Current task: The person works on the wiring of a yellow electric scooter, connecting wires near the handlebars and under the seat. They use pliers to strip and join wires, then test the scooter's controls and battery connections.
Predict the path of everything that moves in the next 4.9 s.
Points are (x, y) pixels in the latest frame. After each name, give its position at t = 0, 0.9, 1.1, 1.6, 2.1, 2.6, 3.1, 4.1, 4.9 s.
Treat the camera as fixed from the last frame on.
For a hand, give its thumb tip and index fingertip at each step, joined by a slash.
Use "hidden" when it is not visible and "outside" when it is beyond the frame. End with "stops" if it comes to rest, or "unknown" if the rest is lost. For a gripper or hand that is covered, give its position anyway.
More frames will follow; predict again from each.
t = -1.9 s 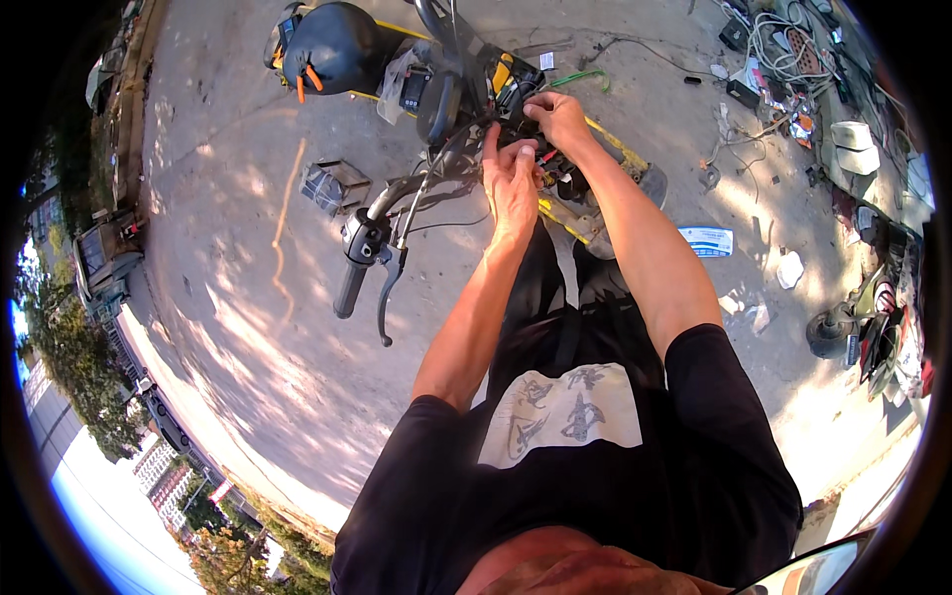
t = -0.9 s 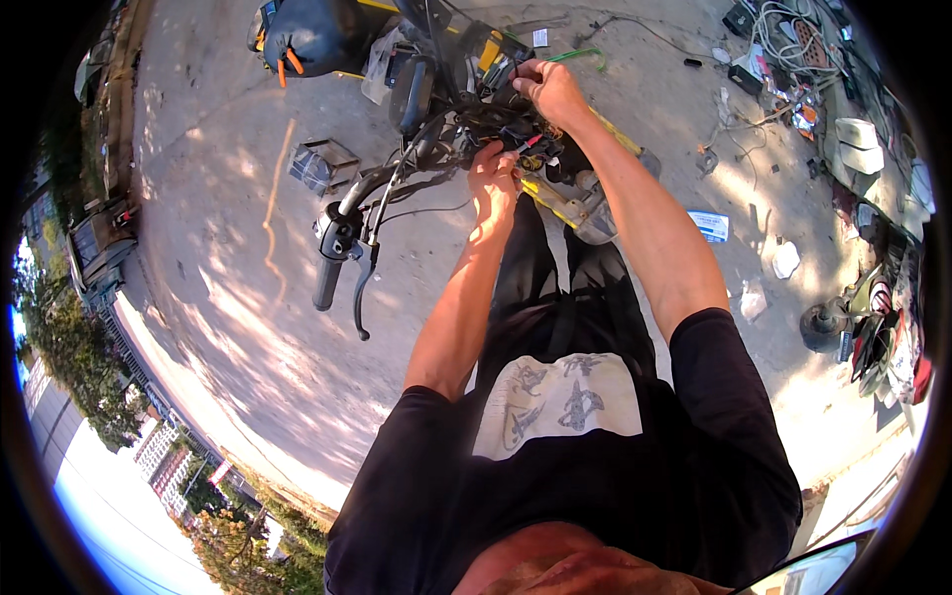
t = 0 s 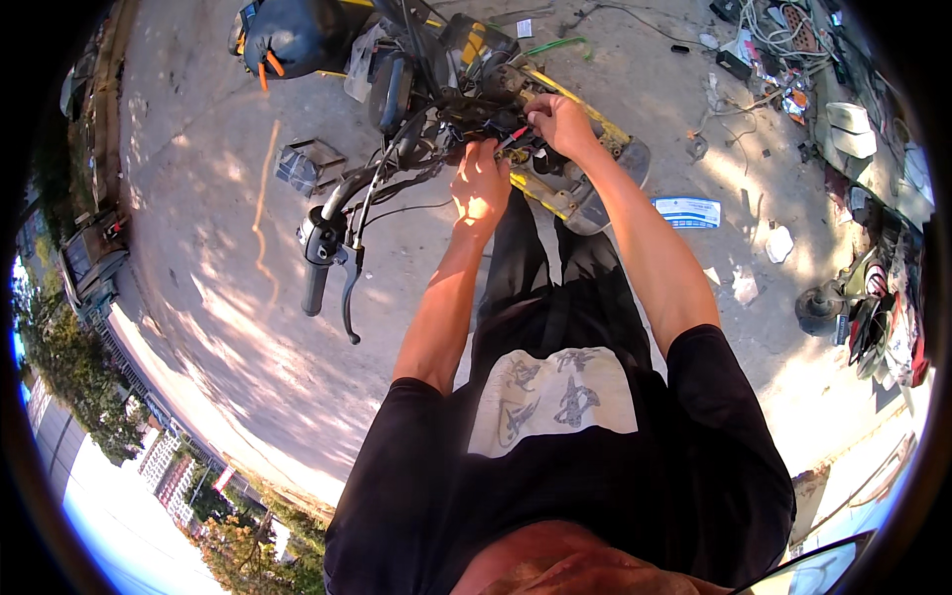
scooter wire bundle with connectors: (503, 123) (504, 143) (509, 145) (515, 139) (521, 141) (518, 139) (488, 122) stops
left hand: (503, 158)/(494, 141) (500, 181)/(497, 176) (504, 196)/(502, 191) (536, 170)/(538, 168) (505, 144)/(514, 149) (513, 147)/(518, 151) (479, 134)/(491, 132) (488, 137)/(490, 132) (490, 140)/(491, 137)
right hand: (532, 115)/(528, 110) (528, 150)/(527, 162) (536, 129)/(538, 140) (535, 150)/(538, 153) (560, 139)/(558, 151) (533, 151)/(534, 149) (498, 97)/(477, 83) (472, 84)/(470, 84) (469, 78)/(465, 83)

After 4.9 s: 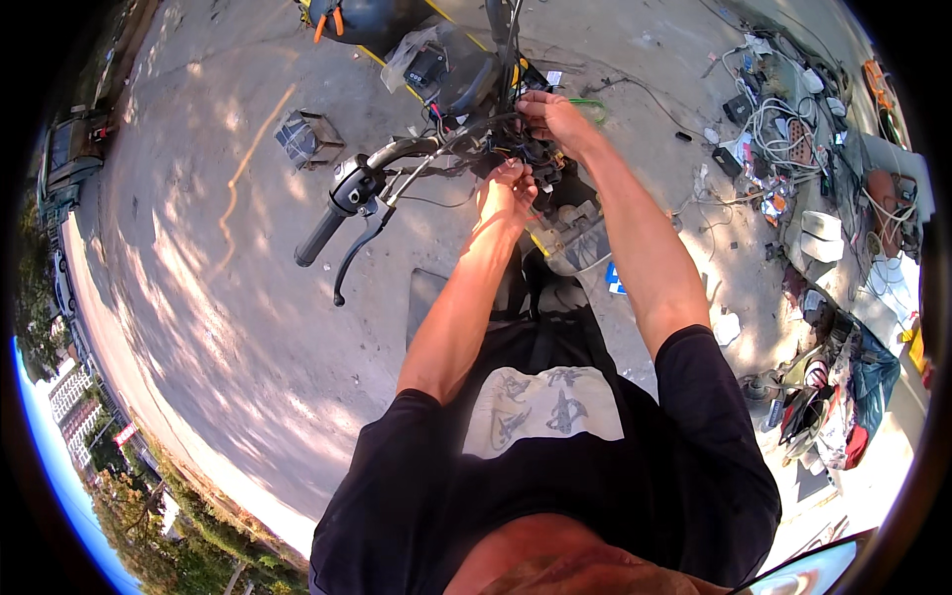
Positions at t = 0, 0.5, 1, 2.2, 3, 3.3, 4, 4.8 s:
left hand: (516, 161)/(515, 161) (525, 152)/(523, 147) (526, 153)/(520, 148) (523, 156)/(528, 153) (518, 155)/(522, 154) (522, 157)/(524, 153) (529, 155)/(530, 148) (525, 151)/(532, 152)
right hand: (520, 102)/(514, 105) (524, 112)/(521, 119) (532, 118)/(527, 112) (540, 142)/(541, 135) (538, 147)/(536, 146) (541, 148)/(540, 144) (541, 150)/(544, 148) (534, 145)/(543, 151)

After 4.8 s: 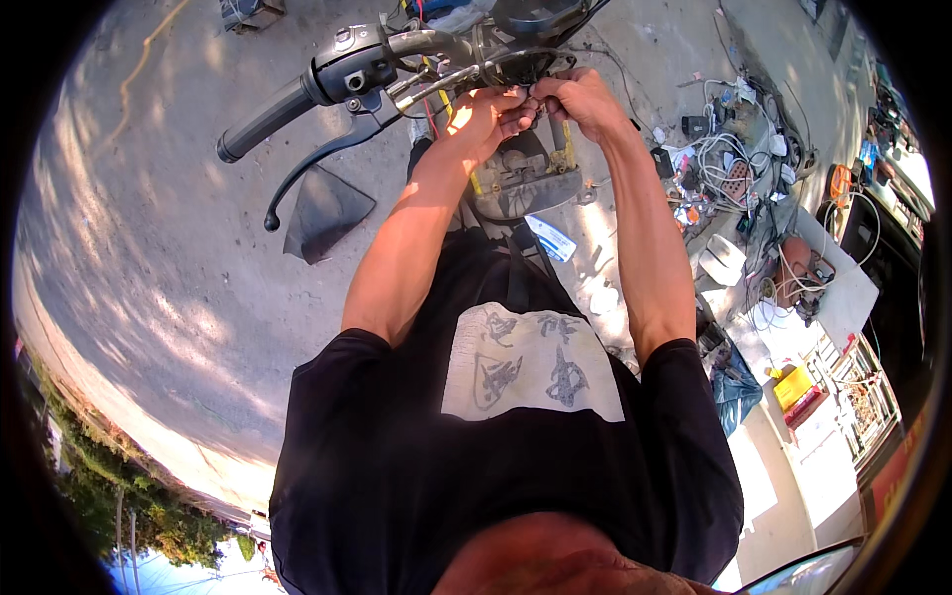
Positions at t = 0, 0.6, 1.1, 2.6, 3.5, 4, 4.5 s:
left hand: (521, 91)/(526, 95) (519, 95)/(525, 95) (526, 107)/(525, 92) (526, 109)/(517, 100) (527, 104)/(523, 107) (527, 105)/(525, 111) (532, 113)/(518, 105)

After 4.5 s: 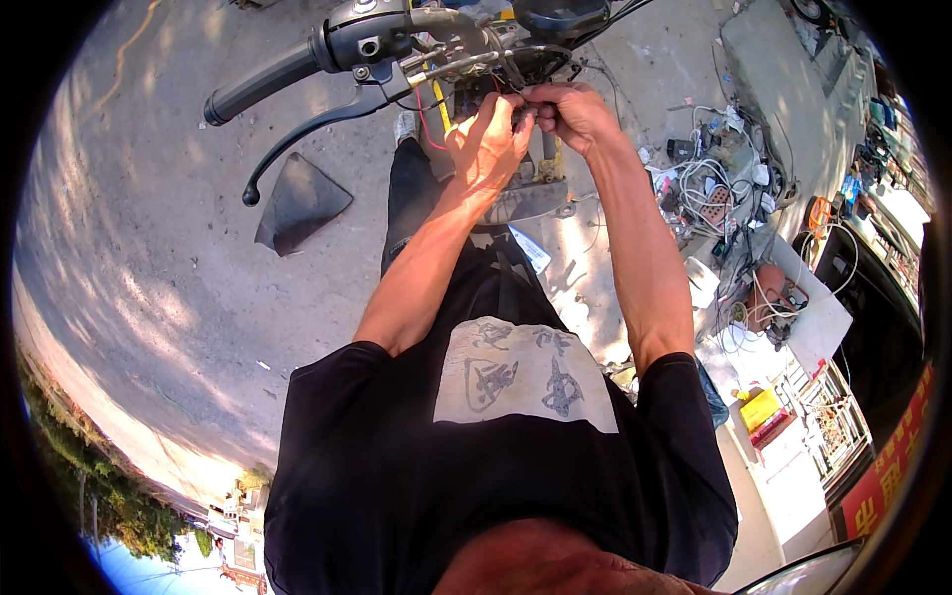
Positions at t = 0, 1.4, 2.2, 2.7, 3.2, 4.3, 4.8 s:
left hand: (531, 116)/(518, 106) (511, 106)/(507, 97) (526, 107)/(518, 109) (528, 105)/(520, 109) (526, 104)/(518, 108) (521, 103)/(516, 102) (517, 105)/(515, 103)
right hand: (527, 91)/(528, 94) (535, 106)/(525, 108) (532, 114)/(539, 105) (538, 109)/(533, 117) (538, 114)/(535, 117) (525, 111)/(522, 115) (532, 105)/(530, 99)

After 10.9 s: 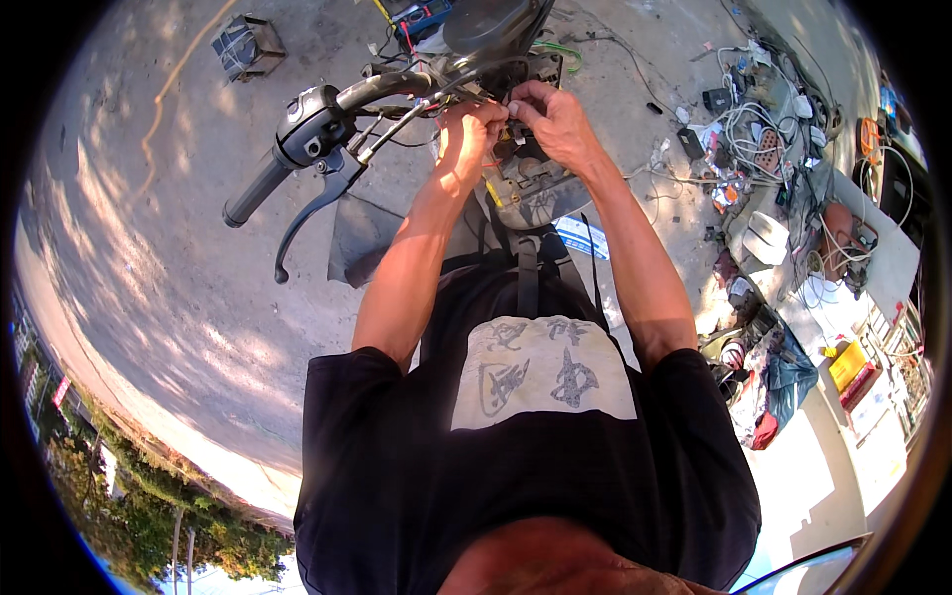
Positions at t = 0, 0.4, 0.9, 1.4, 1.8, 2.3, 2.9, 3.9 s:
left hand: (497, 108)/(497, 113) (505, 120)/(495, 109) (508, 109)/(510, 117) (511, 120)/(506, 106) stops

